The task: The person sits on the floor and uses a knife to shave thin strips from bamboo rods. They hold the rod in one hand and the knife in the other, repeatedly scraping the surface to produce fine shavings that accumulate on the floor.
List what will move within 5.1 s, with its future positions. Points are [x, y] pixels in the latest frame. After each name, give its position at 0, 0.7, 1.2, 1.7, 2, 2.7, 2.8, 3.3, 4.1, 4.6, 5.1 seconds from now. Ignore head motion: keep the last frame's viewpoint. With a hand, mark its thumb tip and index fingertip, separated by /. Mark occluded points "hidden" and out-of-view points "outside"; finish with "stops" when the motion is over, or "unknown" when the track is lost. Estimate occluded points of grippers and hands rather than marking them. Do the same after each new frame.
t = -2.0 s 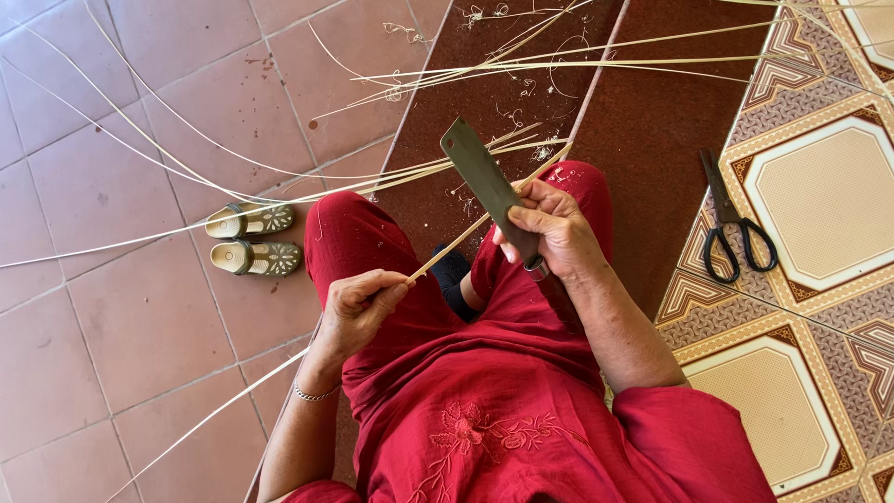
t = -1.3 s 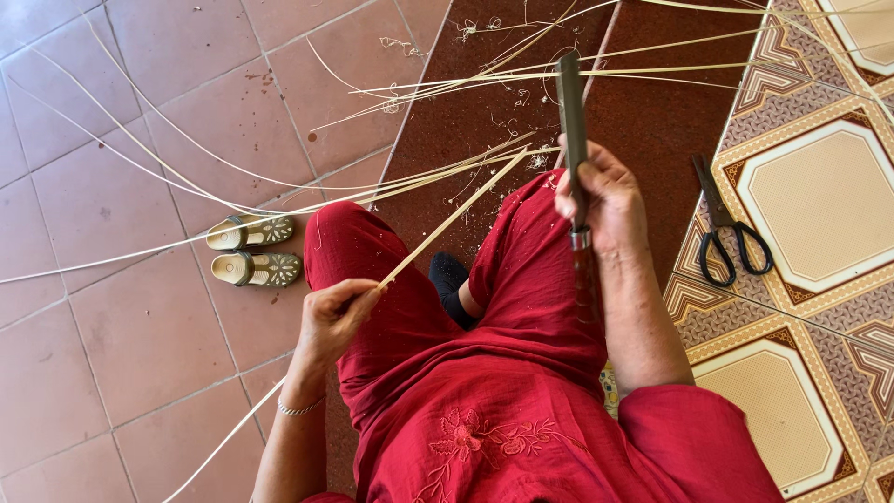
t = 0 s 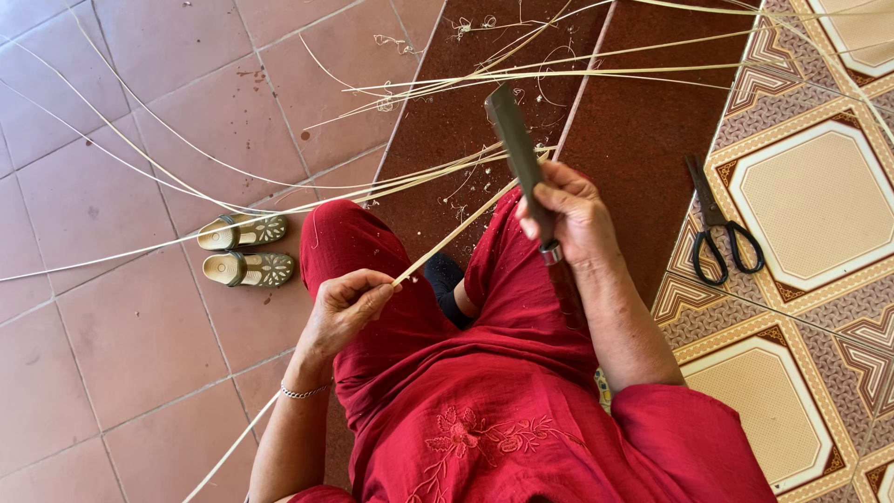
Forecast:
cleaver knife with wooden handle: [535, 196] [542, 207] [481, 258] [542, 247] [527, 251] [448, 284] [442, 287] [438, 289] [448, 270] [466, 241] [504, 215]
long thin bamboo strip: [374, 298] [322, 270] [287, 205] [402, 97] [463, 77] [511, 148] [510, 149] [500, 156] [497, 167] stops
left hand: [388, 289]/[397, 287] [429, 264]/[428, 255] [394, 221]/[404, 210] [425, 203]/[437, 195] [426, 230]/[441, 224] [412, 281]/[420, 264] [405, 282]/[412, 267] [400, 298]/[400, 288] [378, 322]/[376, 314] [353, 342]/[353, 334] [350, 340]/[344, 328]
right hand: [543, 185]/[528, 163] [547, 194]/[537, 162] [486, 251]/[465, 213] [549, 235]/[526, 201] [534, 241]/[513, 202] [443, 269]/[430, 252] [437, 273]/[428, 257] [436, 273]/[429, 262] [448, 255]/[443, 244] [469, 227]/[466, 215] [506, 197]/[495, 175]

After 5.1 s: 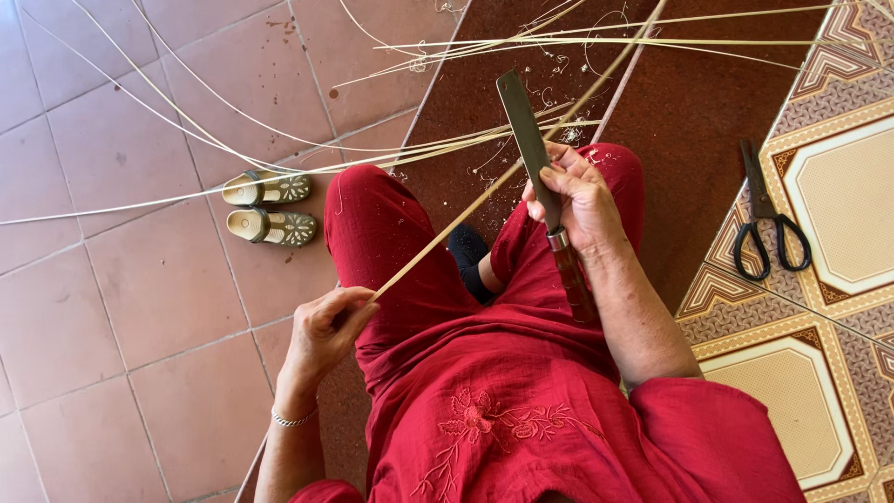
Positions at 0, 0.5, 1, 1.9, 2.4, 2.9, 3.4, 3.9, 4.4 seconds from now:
cleaver knife with wooden handle: [543, 189] [463, 262] [467, 256] [488, 231] [522, 193] [481, 217] [499, 219] [537, 187] [570, 166]
long thin bamboo strip: [545, 140] [480, 143] [518, 152] [557, 120] [575, 109] [553, 108] [549, 141] [561, 141] [561, 145]
left hand: [375, 305]/[370, 293] [383, 303]/[390, 303] [376, 322]/[379, 318] [393, 278]/[391, 278] [366, 279]/[363, 276] [419, 237]/[418, 232] [421, 247]/[416, 243] [387, 260]/[384, 256] [342, 262]/[336, 256]
right hand: [547, 170]/[538, 145] [458, 245]/[448, 224] [462, 240]/[451, 232] [483, 212]/[475, 207] [521, 175]/[513, 171] [475, 198]/[467, 190] [498, 199]/[491, 197] [542, 169]/[531, 163] [573, 147]/[564, 147]

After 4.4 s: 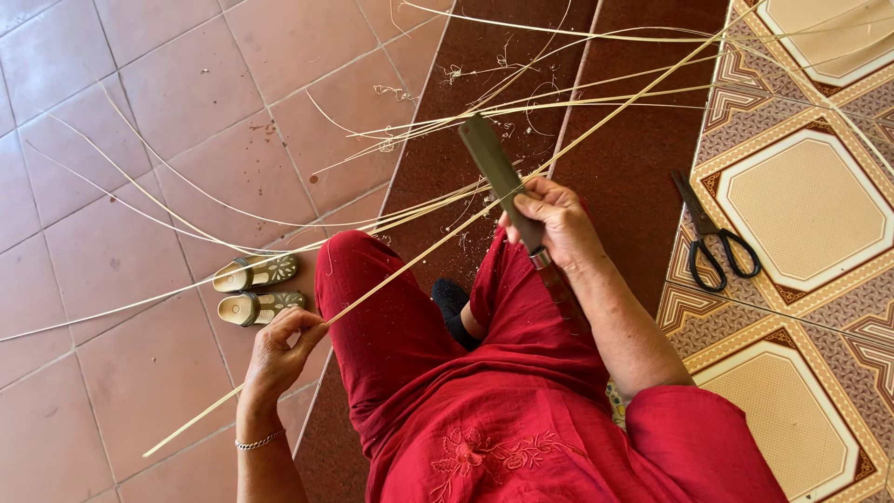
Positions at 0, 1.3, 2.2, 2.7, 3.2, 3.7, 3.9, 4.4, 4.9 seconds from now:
cleaver knife with wooden handle: [520, 212] [468, 248] [491, 234] [465, 264] [478, 254] [496, 235] [488, 232] [477, 255] [504, 233]
long thin bamboo strip: [510, 196] [497, 186] [503, 193] [524, 182] [493, 197] [501, 190] [516, 180] [524, 180] [531, 183]
left hand: [328, 327]/[322, 322] [414, 281]/[407, 282] [390, 301]/[385, 302] [418, 275]/[415, 272] [419, 277]/[412, 275] [370, 312]/[366, 313] [369, 313]/[369, 307] [424, 272]/[419, 269] [402, 286]/[396, 286]
right hand: [519, 196]/[512, 197] [466, 236]/[456, 234] [490, 219]/[486, 214] [461, 251]/[452, 241] [473, 239]/[469, 230] [494, 219]/[490, 210] [491, 221]/[491, 210] [475, 242]/[472, 229] [504, 220]/[504, 209]

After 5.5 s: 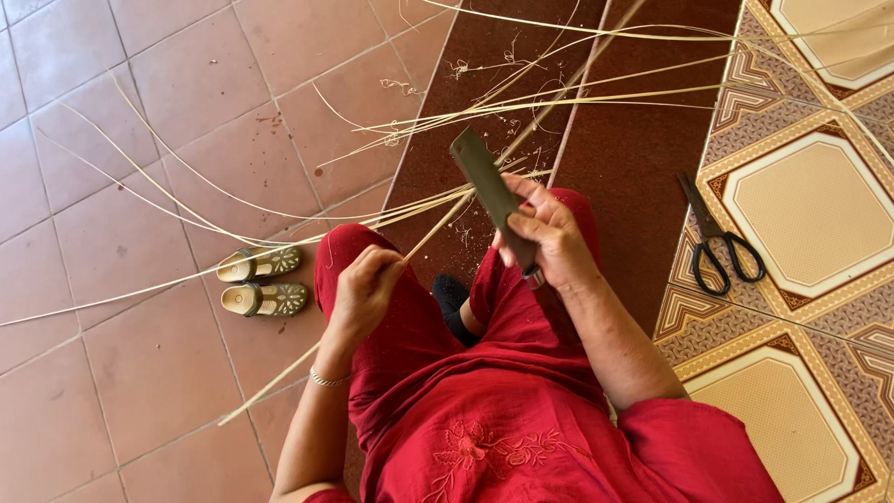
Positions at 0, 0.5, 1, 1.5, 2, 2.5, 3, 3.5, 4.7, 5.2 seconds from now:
cleaver knife with wooden handle: [511, 226] [482, 263] [488, 258] [508, 237] [503, 240] [503, 243] [487, 265] [507, 240] [497, 257] [522, 239]
long thin bamboo strip: [475, 189] [514, 180] [459, 250] [452, 255] [474, 240] [475, 238] [481, 228] [481, 234] [467, 245] [469, 245]
left hand: [402, 266]/[399, 263] [431, 248]/[432, 238] [450, 261]/[450, 251] [433, 274]/[431, 266] [441, 273]/[438, 265] [443, 268]/[443, 260] [456, 260]/[456, 249] [446, 263]/[448, 256] [449, 259]/[450, 254] [437, 274]/[440, 269]
right hand: [512, 218]/[501, 184] [481, 249]/[468, 212] [487, 246]/[478, 229] [513, 225]/[508, 214] [507, 228]/[503, 215] [504, 231]/[502, 224] [486, 249]/[482, 234] [509, 229]/[505, 212] [496, 242]/[487, 226] [522, 225]/[515, 217]

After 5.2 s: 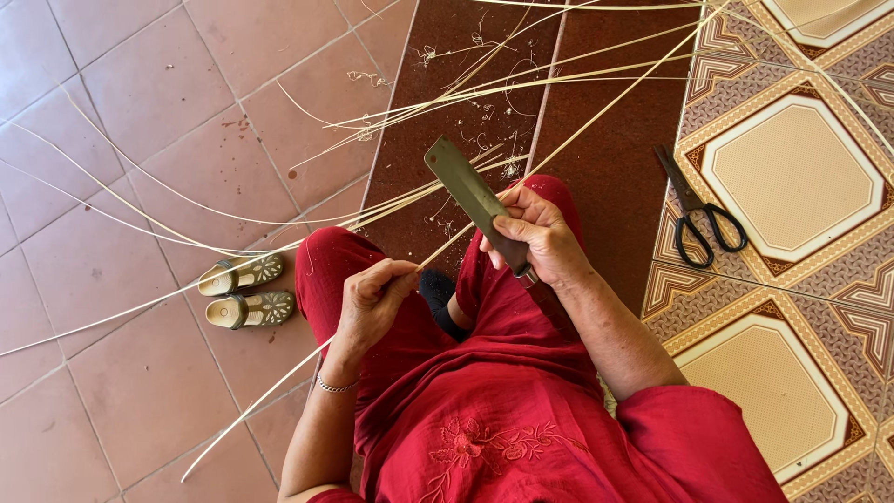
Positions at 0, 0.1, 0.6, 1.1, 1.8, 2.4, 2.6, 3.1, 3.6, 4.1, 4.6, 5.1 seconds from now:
cleaver knife with wooden handle: [500, 233] [498, 235] [518, 214] [495, 237] [546, 199] [666, 151] [664, 160] [474, 272] [465, 284] [487, 257] [511, 229] [529, 221]
long thin bamboo strip: [447, 245] [447, 247] [426, 258] [433, 256] [387, 287] [338, 296] [350, 276] [428, 263] [448, 252] [439, 271] [416, 290] [407, 296]
left hand: [417, 277]/[420, 271] [414, 279]/[417, 274] [405, 286]/[406, 273] [423, 270]/[419, 269] [384, 291]/[382, 288] [339, 299]/[337, 296] [350, 278]/[343, 273] [428, 261]/[423, 259] [436, 279]/[436, 265] [427, 290]/[425, 283] [402, 308]/[401, 300] [397, 309]/[399, 294]
right hand: [499, 220]/[492, 211] [499, 220]/[492, 212] [517, 203]/[513, 192] [493, 223]/[488, 212] [553, 183]/[551, 174] [676, 112]/[680, 99] [675, 128]/[674, 112] [469, 258]/[454, 230] [462, 272]/[453, 257] [485, 246]/[482, 232] [510, 219]/[509, 206] [529, 209]/[525, 198]

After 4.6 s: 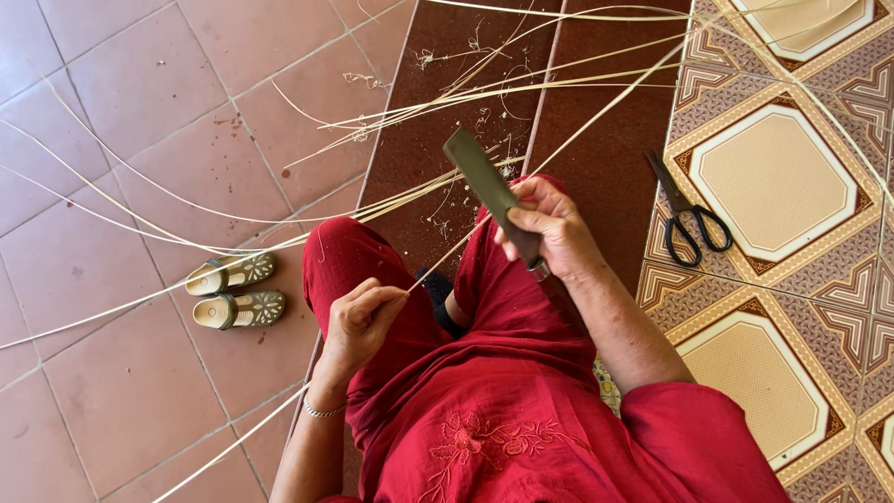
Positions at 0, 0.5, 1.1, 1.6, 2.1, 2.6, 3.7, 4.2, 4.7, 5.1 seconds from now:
cleaver knife with wooden handle: [513, 224] [530, 215] [489, 244] [548, 196] [526, 222] [555, 194] [585, 219] [561, 220] stops
long thin bamboo strip: [419, 282] [410, 289] [394, 301] [368, 320] [366, 305] [389, 307] hidden hidden [124, 251] [182, 268]
left hand: [404, 300]/[404, 292] [399, 302]/[401, 286] [441, 263]/[442, 257] [412, 289]/[411, 286] [407, 261]/[408, 258] [394, 317]/[393, 310] unknown
right hand: [512, 214]/[511, 201] [531, 204]/[527, 193] [486, 229]/[481, 218] [549, 181]/[544, 170] [532, 212]/[516, 180] [555, 181]/[542, 163] [589, 181]/[574, 165] [562, 184]/[546, 172] stops

